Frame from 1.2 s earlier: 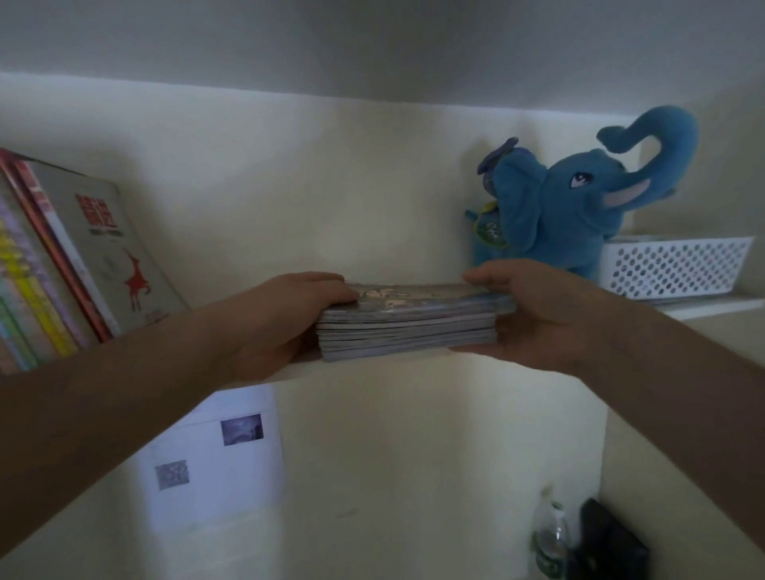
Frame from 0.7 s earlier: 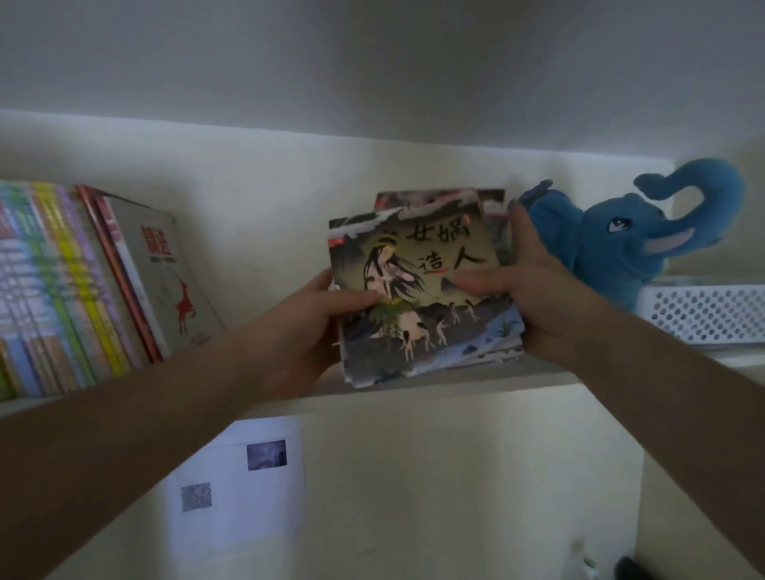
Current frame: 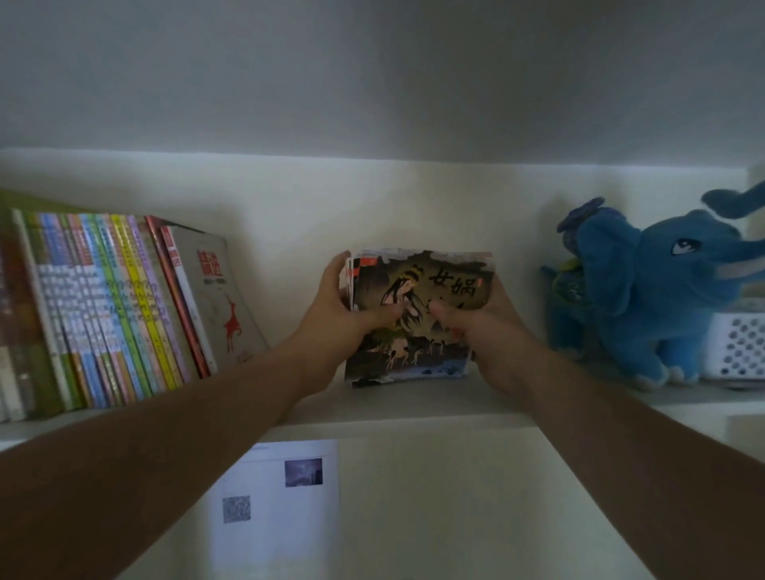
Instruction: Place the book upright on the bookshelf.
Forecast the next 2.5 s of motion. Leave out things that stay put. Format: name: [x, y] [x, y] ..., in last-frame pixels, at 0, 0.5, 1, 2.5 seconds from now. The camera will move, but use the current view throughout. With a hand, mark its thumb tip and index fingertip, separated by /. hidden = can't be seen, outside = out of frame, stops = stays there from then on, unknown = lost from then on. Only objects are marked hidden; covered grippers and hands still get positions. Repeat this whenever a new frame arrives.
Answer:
stack of thin illustrated books: [417, 316] [393, 309] [294, 312] [231, 357]
left hand: [402, 310]/[368, 264] [389, 313]/[358, 278] [305, 329]/[258, 297] [255, 296]/[247, 297]
right hand: [425, 310]/[450, 273] [404, 325]/[412, 276] [308, 331]/[328, 282] [181, 401]/[246, 326]

